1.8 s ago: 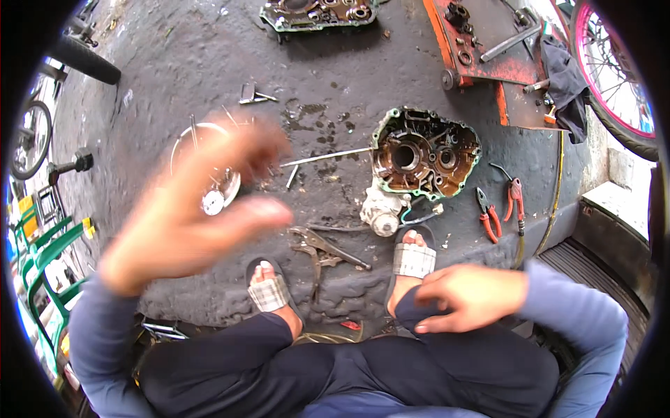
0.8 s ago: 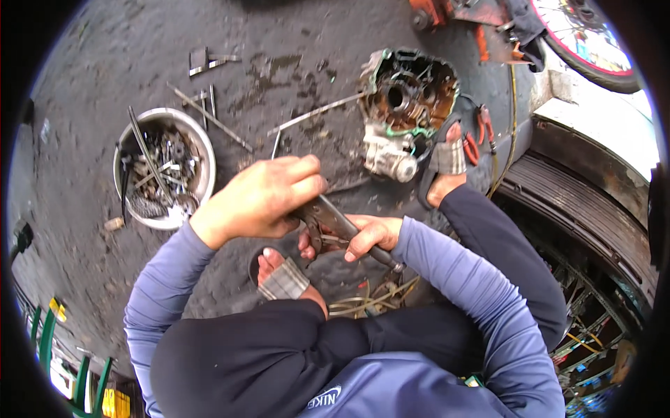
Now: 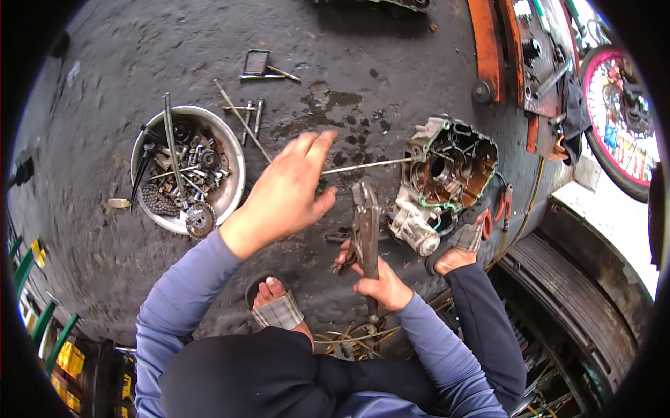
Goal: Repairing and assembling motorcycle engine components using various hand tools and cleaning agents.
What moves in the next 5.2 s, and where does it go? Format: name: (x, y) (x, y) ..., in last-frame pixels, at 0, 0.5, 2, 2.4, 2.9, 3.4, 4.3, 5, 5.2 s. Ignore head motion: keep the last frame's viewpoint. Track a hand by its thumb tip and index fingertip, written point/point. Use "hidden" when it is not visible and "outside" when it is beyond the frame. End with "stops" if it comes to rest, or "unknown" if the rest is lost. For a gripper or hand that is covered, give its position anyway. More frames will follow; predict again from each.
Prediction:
metal locking pliers: (365, 235) (368, 214) (372, 209) (382, 218) (368, 207) (380, 219) (376, 205) (373, 210) (371, 211)
left hand: (326, 186)/(339, 134) (356, 192)/(354, 158) (356, 179)/(351, 168) (348, 175)/(344, 169) (352, 175)/(343, 173) (350, 174)/(340, 173) (389, 229)/(371, 208) (385, 225)/(364, 204) (384, 223)/(364, 200)
right hand: (359, 287)/(344, 245) (360, 258)/(352, 225) (362, 245)/(360, 234) (379, 256)/(380, 250) (363, 239)/(359, 231) (375, 254)/(374, 251) (358, 251)/(366, 225) (356, 246)/(366, 228) (360, 254)/(367, 242)

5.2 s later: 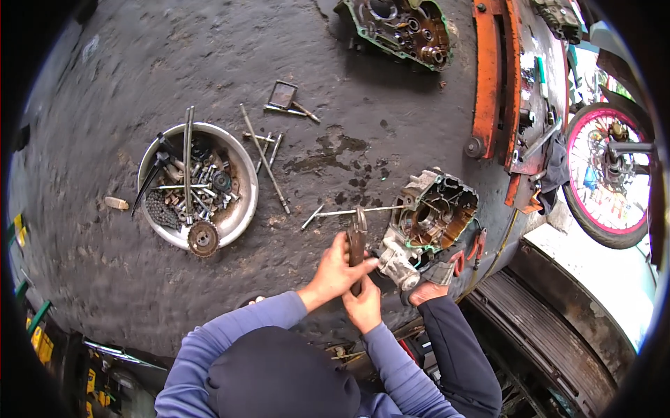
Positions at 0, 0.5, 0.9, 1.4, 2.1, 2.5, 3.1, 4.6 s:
metal locking pliers: (357, 245) (388, 247) (404, 173) (368, 138) (371, 136) (368, 135) (478, 303) (430, 366)
crankcase half with starter motor and long stud: (432, 217) (432, 217) (432, 217) (432, 217) (432, 217) (463, 238) outside (495, 342)
left hand: (369, 257)/(352, 234) (329, 202)/(329, 195) (328, 199)/(325, 197) (339, 205)/(327, 200) (342, 203)/(342, 193) (349, 203)/(340, 198) (425, 338)/(395, 355) (448, 203)/(491, 174)
right hand: (344, 282)/(350, 271) (392, 288)/(398, 266) (409, 143)/(427, 158) (369, 75)/(382, 90) (399, 191)/(395, 188) (374, 204)/(381, 195) (387, 298)/(381, 267) (439, 334)/(435, 318)

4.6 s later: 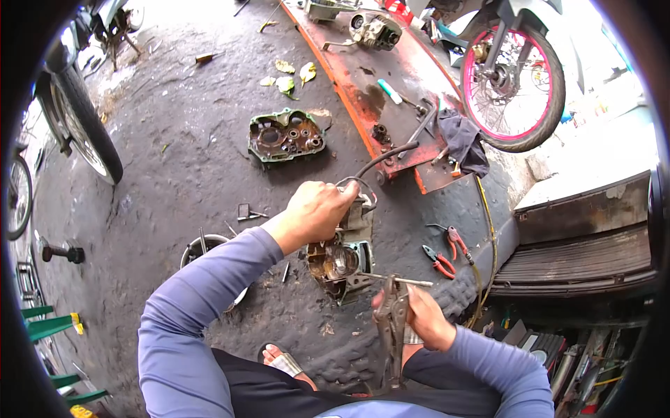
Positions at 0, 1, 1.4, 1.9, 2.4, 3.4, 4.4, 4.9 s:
metal locking pliers: (392, 329) (438, 246) (443, 248) (443, 252) (435, 244) (423, 229) (397, 217) (389, 212)
crankcase half with starter motor and long stud: (340, 251) (313, 232) (326, 222) (358, 223) (341, 229) (312, 216) (321, 197) (321, 194)
left hand: (330, 215)/(347, 184) (317, 211)/(322, 184) (318, 216)/(321, 182) (326, 219)/(330, 189) (318, 231)/(326, 186) (325, 219)/(343, 187) (338, 213)/(347, 192) (342, 212)/(345, 197)
right hand: (392, 305)/(382, 294) (451, 270)/(456, 236) (468, 256)/(458, 231) (470, 230)/(468, 240) (460, 205)/(465, 220) (426, 169)/(429, 178) (379, 161)/(392, 175) (367, 164)/(381, 178)

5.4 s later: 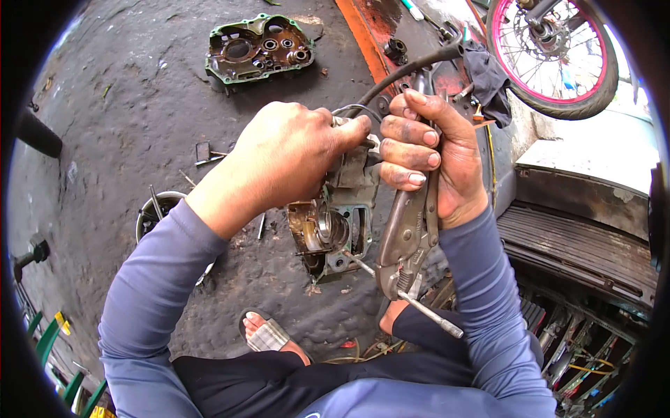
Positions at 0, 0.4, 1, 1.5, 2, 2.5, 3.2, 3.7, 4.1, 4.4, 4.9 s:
metal locking pliers: (412, 199) (417, 195) (418, 163) (383, 137) (447, 141) (449, 123) (478, 220) (489, 245) (491, 246) (486, 249) (460, 207)
crankcase half with starter motor and long stud: (335, 214) (334, 202) (334, 191) (323, 198) (320, 162) (313, 152) (381, 210) (384, 218) (352, 203) (359, 210) (386, 225)
left hand: (316, 161)/(353, 124) (308, 150)/(340, 102) (296, 149)/(324, 98) (283, 141)/(307, 90) (268, 128)/(258, 76) (272, 111)/(270, 59) (321, 232)/(352, 157) (311, 251)/(356, 178) (315, 248)/(359, 180) (330, 236)/(374, 193) (380, 207)/(403, 175)
right hand: (419, 87)/(429, 115) (460, 104)/(459, 125) (442, 79)/(447, 99) (385, 41)/(404, 64) (507, 153)/(492, 157) (504, 134)/(489, 130) (499, 183)/(498, 190) (506, 198)/(499, 203) (507, 195)/(502, 202) (508, 184)/(502, 196) (460, 182)/(462, 203)

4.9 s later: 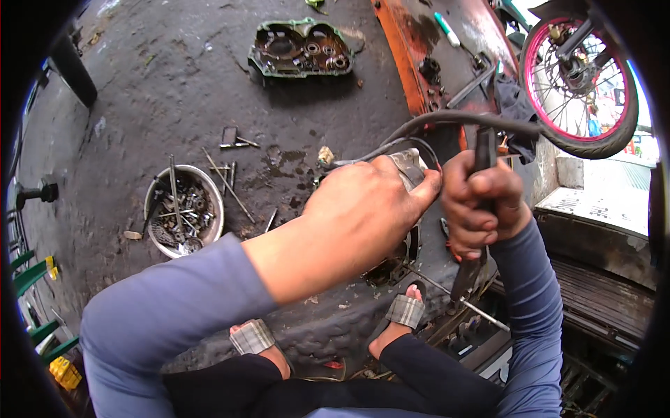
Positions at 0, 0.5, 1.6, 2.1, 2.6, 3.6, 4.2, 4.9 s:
metal locking pliers: (477, 209) (470, 214) (476, 200) (371, 246) (320, 306) (316, 173) (344, 116) (289, 205)
crankcase half with starter motor and long stud: (398, 230) (376, 228) (372, 192) (369, 252) (366, 163) (348, 169) (357, 177) (341, 182)
left hand: (394, 210)/(421, 181) (367, 204)/(411, 153) (333, 181)/(362, 109) (341, 233)/(428, 143) (338, 166)/(376, 110) (308, 121)/(291, 77) (317, 150)/(303, 95) (301, 143)/(308, 84)
right hand: (479, 180)/(479, 207) (465, 143)/(463, 155) (501, 142)/(500, 155) (286, 233)/(288, 201) (301, 336)/(305, 310) (186, 242)/(205, 213) (257, 76)/(269, 71) (171, 263)/(186, 231)

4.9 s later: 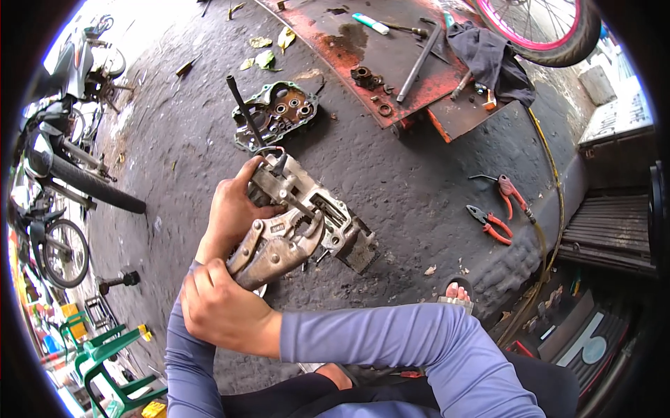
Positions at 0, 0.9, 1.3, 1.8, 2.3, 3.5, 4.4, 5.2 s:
metal locking pliers: (267, 256) (277, 281) (270, 277) (256, 274) (272, 278) (306, 201) (382, 176) (387, 242)
crankcase half with starter motor and long stud: (325, 219) (313, 220) (305, 219) (307, 221) (319, 222) (336, 195) (320, 204) (323, 217)
left hand: (279, 204)/(265, 159) (274, 215)/(255, 170) (263, 212)/(247, 174) (268, 204)/(243, 181) (287, 205)/(256, 172) (263, 227)/(253, 170) (300, 244)/(292, 209) (312, 248)/(315, 214)
right hand: (198, 304)/(204, 286) (236, 356)/(238, 339) (258, 373)/(258, 356) (232, 358)/(236, 342) (213, 340)/(221, 323) (275, 301)/(275, 281) (352, 169)/(351, 151) (339, 281)/(307, 268)

